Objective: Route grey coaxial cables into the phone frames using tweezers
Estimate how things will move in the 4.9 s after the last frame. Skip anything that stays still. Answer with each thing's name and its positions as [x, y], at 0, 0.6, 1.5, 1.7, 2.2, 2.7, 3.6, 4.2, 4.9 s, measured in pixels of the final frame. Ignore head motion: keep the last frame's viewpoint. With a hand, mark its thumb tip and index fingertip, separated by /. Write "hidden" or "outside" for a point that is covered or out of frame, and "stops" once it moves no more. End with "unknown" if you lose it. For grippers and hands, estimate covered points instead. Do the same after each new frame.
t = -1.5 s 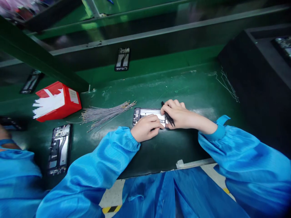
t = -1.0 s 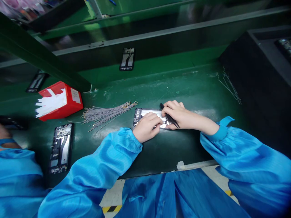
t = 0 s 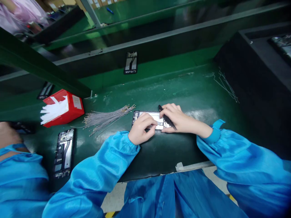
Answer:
black tweezers: [167, 118] [183, 93] [185, 80] [185, 77] [158, 120] [160, 114] [162, 112] [162, 112] [159, 114]
black and silver phone frame: [151, 121] [207, 45] stops
black and silver phone frame: [131, 62] [134, 59] [163, 113] [165, 116] [168, 120] [167, 119] stops
left hand: [155, 126]/[157, 128] [145, 77]/[140, 71] [155, 142]/[158, 131] [147, 133]/[150, 127] [125, 113]/[127, 114] [148, 117]/[151, 118] [147, 119]/[147, 121] stops
right hand: [161, 130]/[161, 119] [177, 97]/[178, 92] [189, 72]/[190, 68] [180, 83]/[179, 78] [153, 133]/[152, 117] [154, 116]/[150, 114] [154, 116]/[153, 115] [154, 116]/[153, 116] [152, 116]/[151, 117]

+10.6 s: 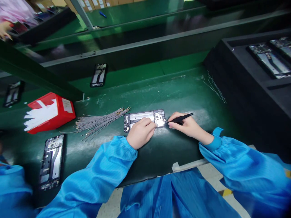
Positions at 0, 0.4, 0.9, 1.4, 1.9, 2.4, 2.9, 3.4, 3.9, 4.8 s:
black tweezers: [180, 119] [180, 120] [174, 119] [169, 118] [167, 116] [166, 116] [164, 116] [163, 116] [164, 115] [160, 115]

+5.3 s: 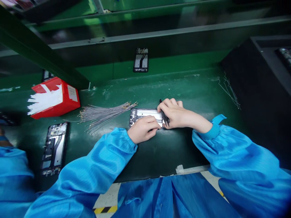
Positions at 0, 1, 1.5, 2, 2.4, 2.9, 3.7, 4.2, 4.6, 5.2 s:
black tweezers: [164, 113] [164, 115] [163, 116] [178, 109] [196, 68] hidden hidden [162, 105] [155, 126] [161, 112]
black and silver phone frame: [150, 118] [150, 119] [149, 119] [159, 109] [193, 46] [212, 43] stops
black and silver phone frame: [141, 60] [141, 60] [141, 60] [141, 60] [141, 60] [160, 49] [153, 52] [160, 88] [166, 115] [164, 114]
left hand: [157, 128]/[161, 130] [156, 125]/[158, 127] [155, 127]/[158, 130] [155, 126]/[158, 127] [133, 109]/[135, 106] [132, 106]/[133, 108] [138, 108]/[142, 108] [141, 109]/[142, 111] [145, 116]/[145, 118] [147, 119]/[145, 120]
right hand: [163, 125]/[160, 113] [160, 125]/[160, 116] [161, 123]/[159, 116] [175, 119]/[172, 109] [193, 70]/[195, 64] [155, 69]/[159, 62] [147, 69]/[149, 61] [156, 107]/[158, 102] [147, 124]/[150, 120] [154, 117]/[152, 116]

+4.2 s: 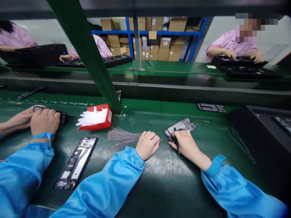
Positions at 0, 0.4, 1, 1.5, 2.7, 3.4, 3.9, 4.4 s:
black tweezers: [176, 141] [169, 161] [176, 148] [176, 148] [176, 148] [177, 148] [176, 148] [174, 155]
black and silver phone frame: [180, 128] [185, 152] [184, 150] [184, 149] [187, 154] [185, 153] [184, 151] [186, 152]
left hand: [159, 141]/[158, 142] [161, 149]/[159, 150] [162, 151]/[159, 152] stops
right hand: [170, 142]/[172, 138] [162, 157]/[164, 153] [169, 151]/[168, 149] [169, 150]/[168, 150] [169, 150]/[168, 151] [168, 150]/[168, 150] [168, 151]/[168, 151] [167, 154]/[166, 156]

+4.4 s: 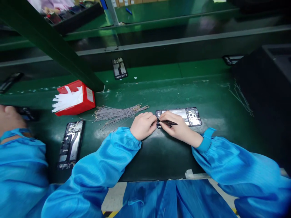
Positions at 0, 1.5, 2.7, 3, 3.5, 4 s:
black tweezers: [168, 122] [209, 122] [210, 126] [209, 126] [208, 135] [210, 128]
black and silver phone frame: [179, 117] [170, 118] stops
left hand: [156, 122]/[154, 124] [151, 123]/[150, 123] [177, 129]/[174, 130] [177, 129]/[174, 130] [177, 129]/[174, 130] [180, 128]/[178, 129]
right hand: [161, 123]/[159, 125] [197, 124]/[196, 122] [196, 129]/[197, 128] [196, 130]/[196, 128] [195, 134]/[194, 133] [197, 128]/[194, 126]

